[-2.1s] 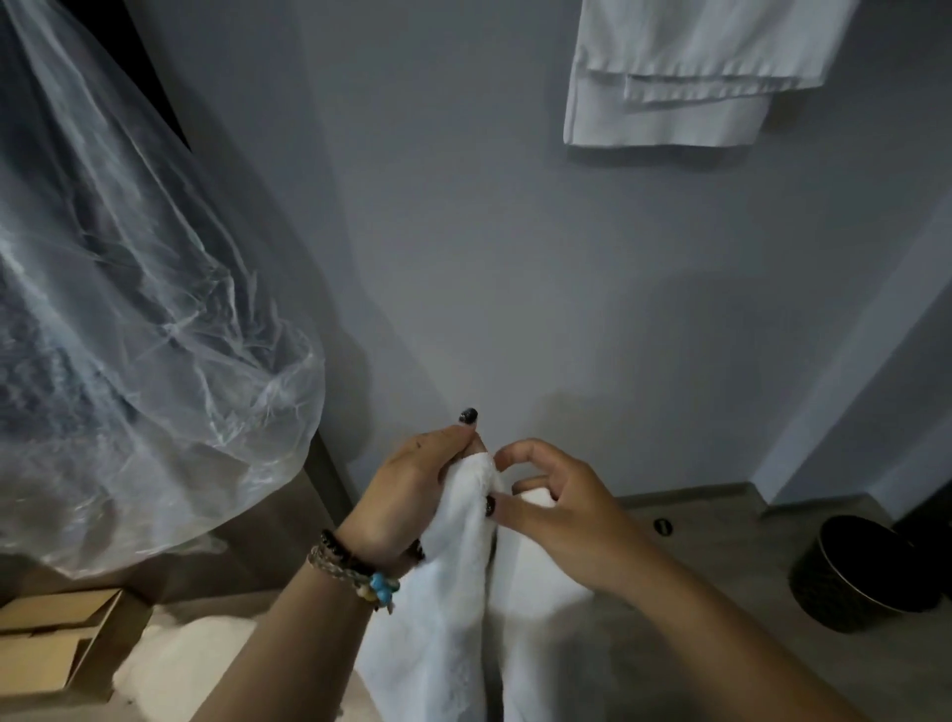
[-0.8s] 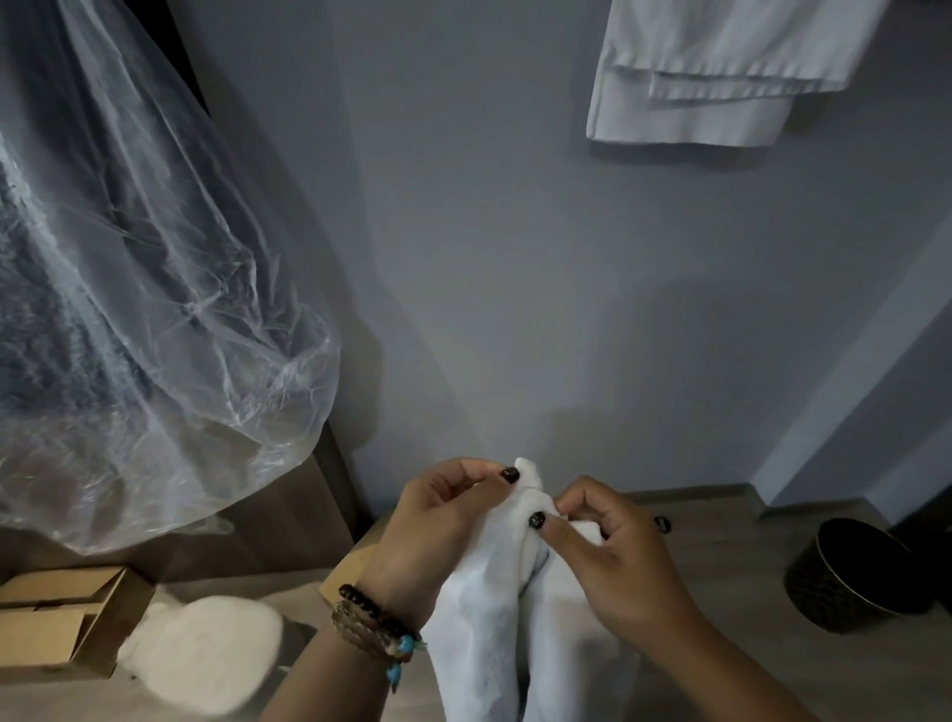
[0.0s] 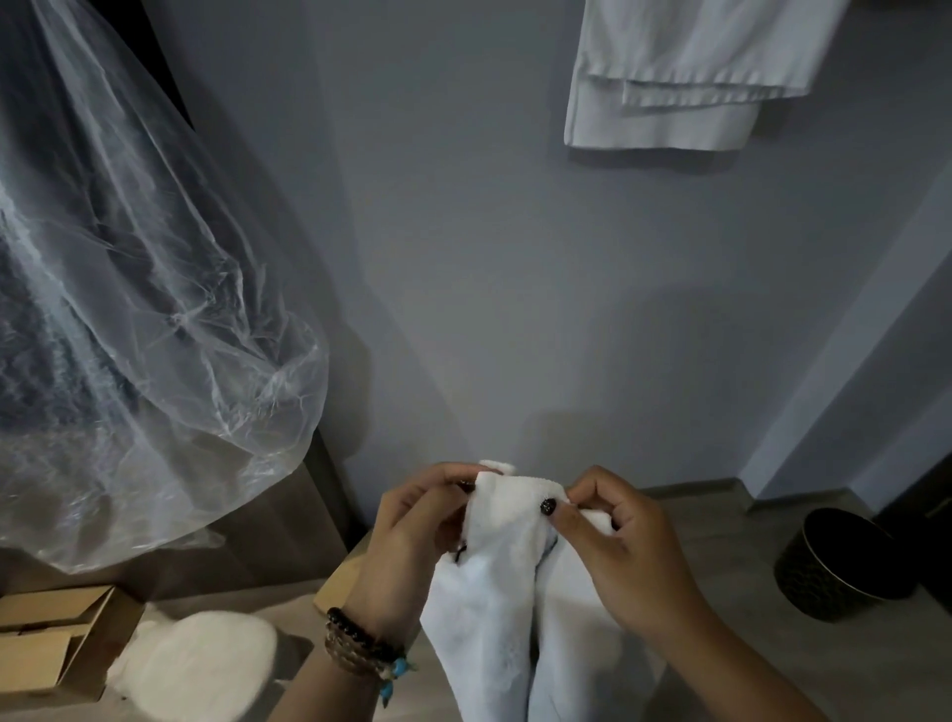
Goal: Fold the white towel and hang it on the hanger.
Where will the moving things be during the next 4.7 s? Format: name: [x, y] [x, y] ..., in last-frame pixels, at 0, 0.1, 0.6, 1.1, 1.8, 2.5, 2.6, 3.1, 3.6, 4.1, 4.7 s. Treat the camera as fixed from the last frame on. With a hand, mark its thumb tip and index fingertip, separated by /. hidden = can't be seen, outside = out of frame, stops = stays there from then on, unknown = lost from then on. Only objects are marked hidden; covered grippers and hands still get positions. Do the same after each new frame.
white towel with gold logo: [528, 610] [536, 620] [583, 634] [521, 569] [518, 547] [533, 514] [548, 510] [594, 505] [558, 515] [555, 547] [577, 576]
left hand: [475, 490]/[503, 484] [515, 493]/[515, 490] [446, 422]/[438, 444] [514, 398]/[506, 404] [526, 405]/[503, 387] [504, 455]/[500, 468] [504, 497]/[493, 501] [441, 477]/[406, 495] [552, 379]/[562, 354] [553, 395]/[550, 427] [583, 434]/[583, 470]
right hand: [546, 505]/[571, 526] [548, 505]/[569, 523] [616, 492]/[613, 503] [582, 464]/[584, 466] [513, 427]/[552, 410] [547, 364]/[554, 366] [578, 340]/[580, 342] [658, 367]/[662, 380] [554, 378]/[563, 387] [583, 380]/[591, 379] [623, 323]/[640, 341]

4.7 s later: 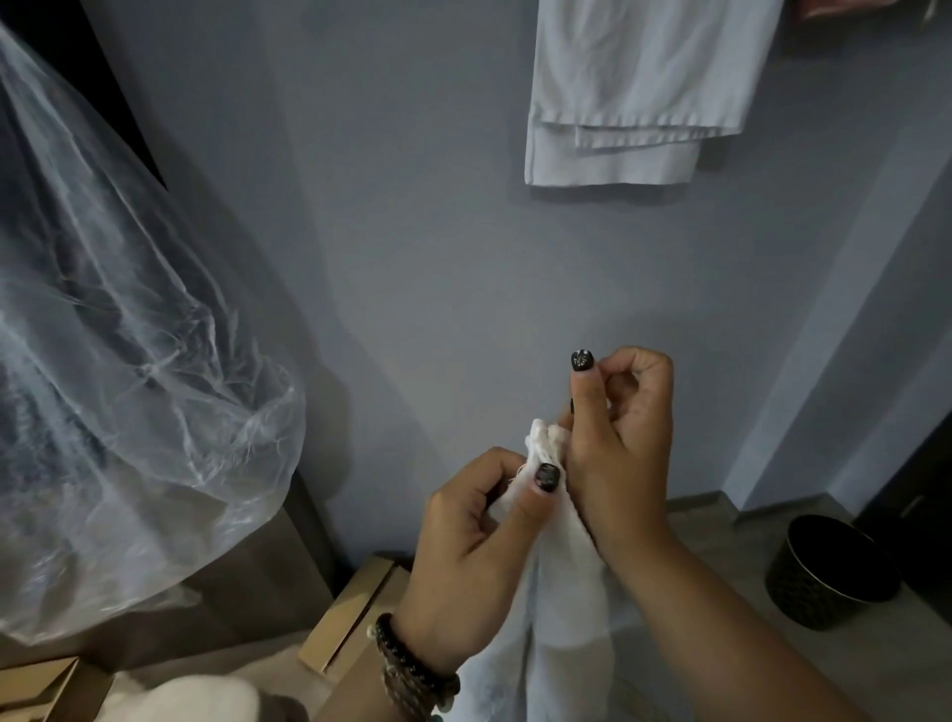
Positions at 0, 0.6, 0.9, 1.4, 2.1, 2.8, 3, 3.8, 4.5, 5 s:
white towel with gold logo: [550, 610] [501, 602] [492, 597] [475, 603] [450, 605] [482, 503] [490, 470] [568, 534] [501, 487] [480, 445]
left hand: [548, 468]/[552, 502] [482, 461]/[499, 484] [461, 465]/[482, 486] [463, 473]/[484, 486] [443, 458]/[453, 436] [466, 532]/[453, 493] [497, 512]/[456, 497] [486, 548]/[489, 510] [403, 398]/[414, 387] [310, 353]/[323, 356]
right hand: [580, 359]/[597, 375] [504, 457]/[510, 450] [486, 464]/[496, 460] [502, 476]/[508, 445] [464, 416]/[473, 420] [477, 343]/[486, 340] [496, 326]/[502, 322] [604, 338]/[617, 342] [640, 394]/[645, 386] [577, 302]/[588, 287]

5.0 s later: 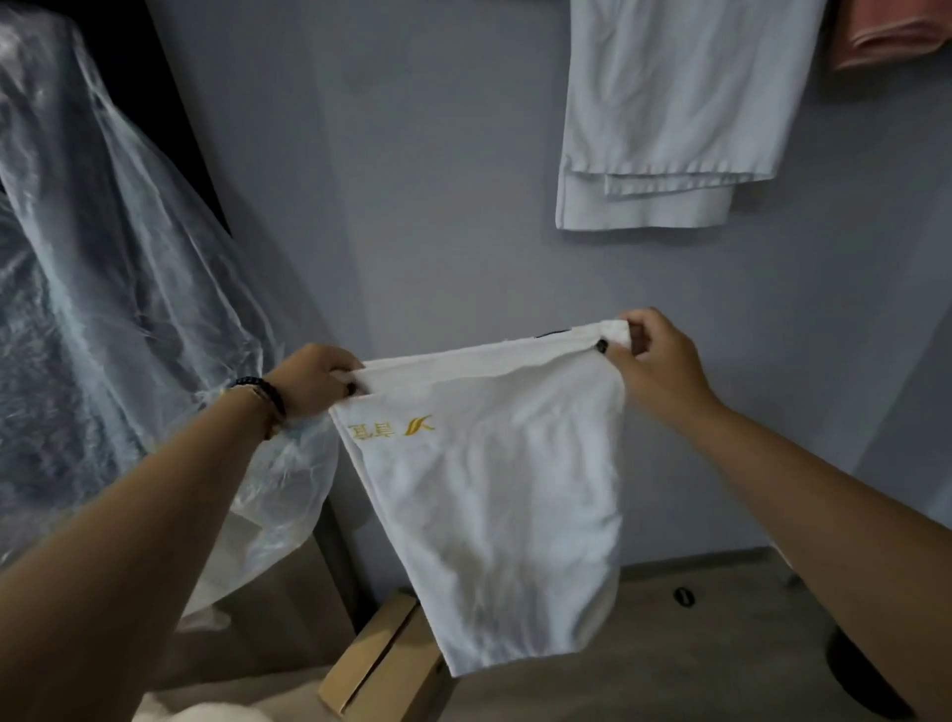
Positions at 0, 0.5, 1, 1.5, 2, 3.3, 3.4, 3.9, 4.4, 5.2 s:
white towel with gold logo: [503, 484] [545, 496] [554, 521] [481, 498] [555, 527] [427, 501] [432, 526] [564, 529] [533, 538] [475, 540]
left hand: [345, 387]/[357, 390] [504, 351]/[488, 364] [578, 331]/[554, 352] [346, 306]/[318, 335] [518, 496]/[490, 417] [357, 456]/[342, 469] [403, 487]/[391, 464] [516, 432]/[527, 442] [490, 418]/[495, 426] [373, 481]/[355, 463]
right hand: [602, 344]/[613, 330] [526, 325]/[536, 299] [607, 552]/[613, 523] [612, 472]/[638, 503] [500, 438]/[542, 421] [551, 345]/[550, 333] [512, 351]/[509, 334] [559, 477]/[572, 372] [668, 515]/[688, 551] [612, 422]/[603, 419]

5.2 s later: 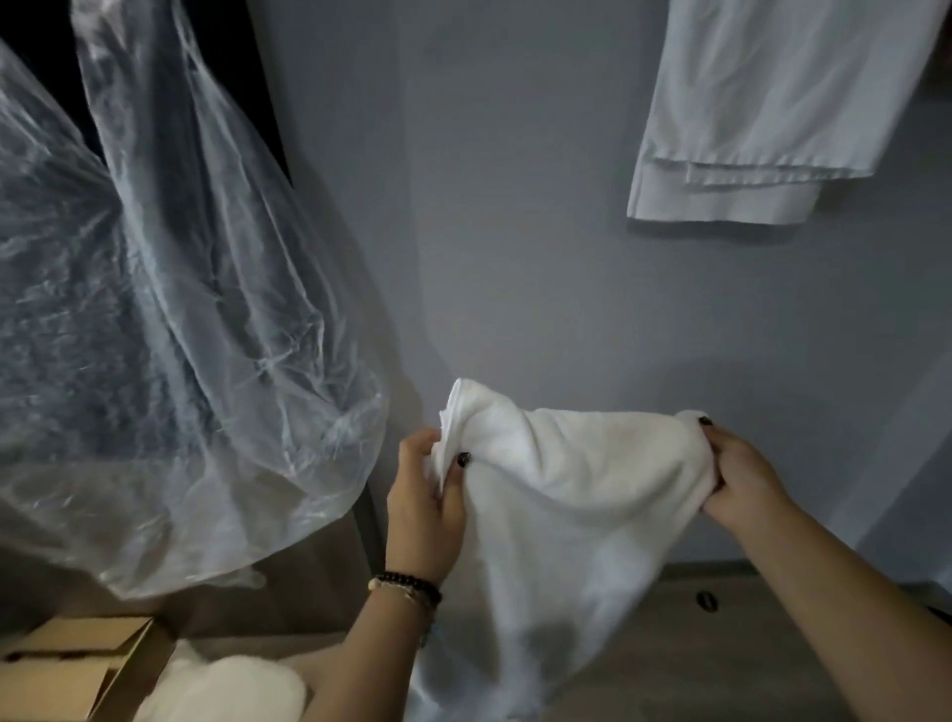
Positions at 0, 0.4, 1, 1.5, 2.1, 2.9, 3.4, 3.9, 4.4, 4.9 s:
white towel with gold logo: [550, 529] [584, 553] [562, 595] [597, 537] [564, 472] [593, 351] [564, 223] [436, 87] [399, 52] [468, 55]
left hand: [456, 461]/[444, 442] [503, 499]/[502, 470] [469, 533]/[479, 535] [473, 441]/[477, 463] [447, 330]/[461, 330] [493, 169]/[469, 116] [426, 40]/[420, 59] outside outside outside
right hand: [693, 421]/[678, 417] [705, 450]/[688, 455] [690, 472]/[677, 477] [760, 429]/[760, 444] [702, 361]/[734, 319] [797, 99]/[817, 96] outside/[732, 41] outside outside outside

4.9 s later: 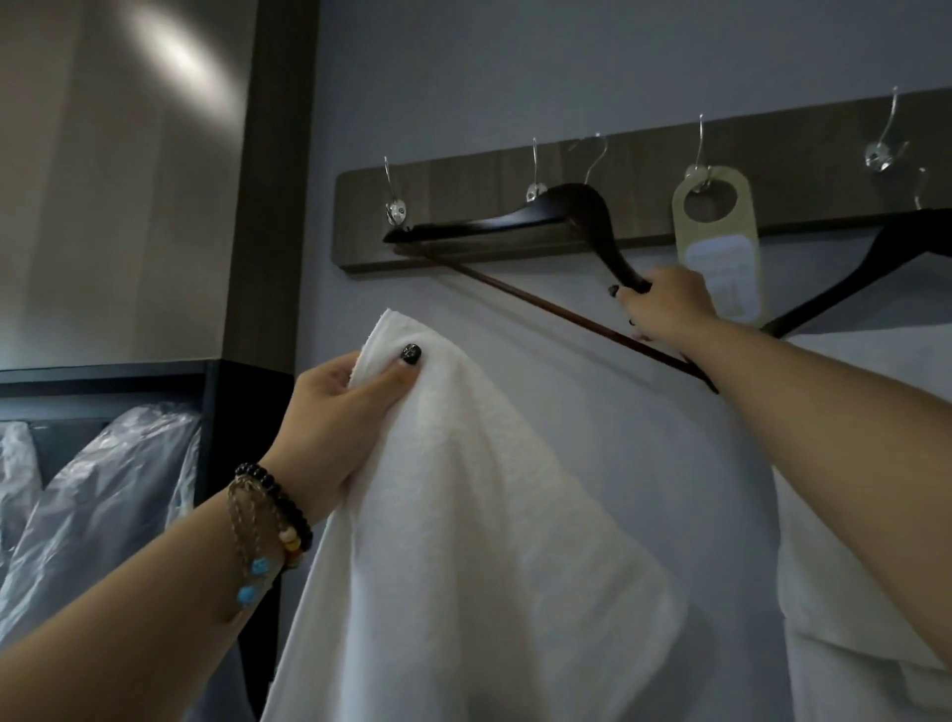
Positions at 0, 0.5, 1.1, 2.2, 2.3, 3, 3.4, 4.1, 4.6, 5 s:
white towel with gold logo: [469, 551] outside hidden hidden hidden hidden hidden hidden hidden hidden
dark wooden hanger: [565, 253] [659, 511] hidden hidden hidden hidden hidden hidden hidden hidden
left hand: [417, 349]/[425, 365] [483, 527]/[513, 559] outside unknown
right hand: [615, 288]/[630, 296] [765, 643]/[765, 631] unknown

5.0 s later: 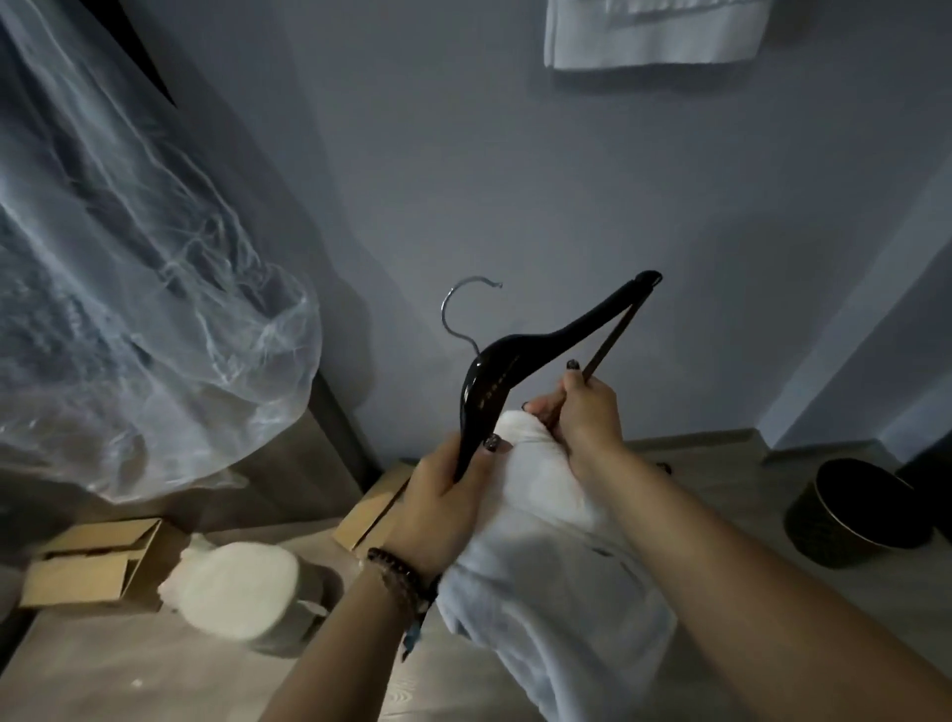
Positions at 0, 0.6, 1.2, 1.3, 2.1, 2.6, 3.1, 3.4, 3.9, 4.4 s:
white towel with gold logo: [550, 573] [530, 595] [524, 526] [527, 512] [527, 441] [507, 454] [513, 447] [536, 456] [503, 436] [492, 413]
dark wooden hanger: [509, 387] [472, 404] [504, 386] [501, 378] [484, 318] [456, 335] [449, 319] [469, 338] [477, 295] [458, 250]
left hand: [492, 441]/[502, 453] [447, 447]/[452, 463] [477, 437]/[475, 467] [462, 429]/[459, 455] [491, 325]/[488, 358] [471, 313]/[470, 332] [459, 302]/[464, 328] [477, 319]/[485, 337] [485, 292]/[488, 316] [460, 244]/[465, 271]
right hand: [568, 367]/[552, 387] [507, 458]/[529, 464] [588, 387]/[597, 416] [607, 372]/[615, 397] [549, 432]/[538, 421] [514, 502]/[508, 475] [510, 426]/[483, 428] [528, 429]/[533, 443] [571, 453]/[572, 404] [519, 415]/[508, 382]

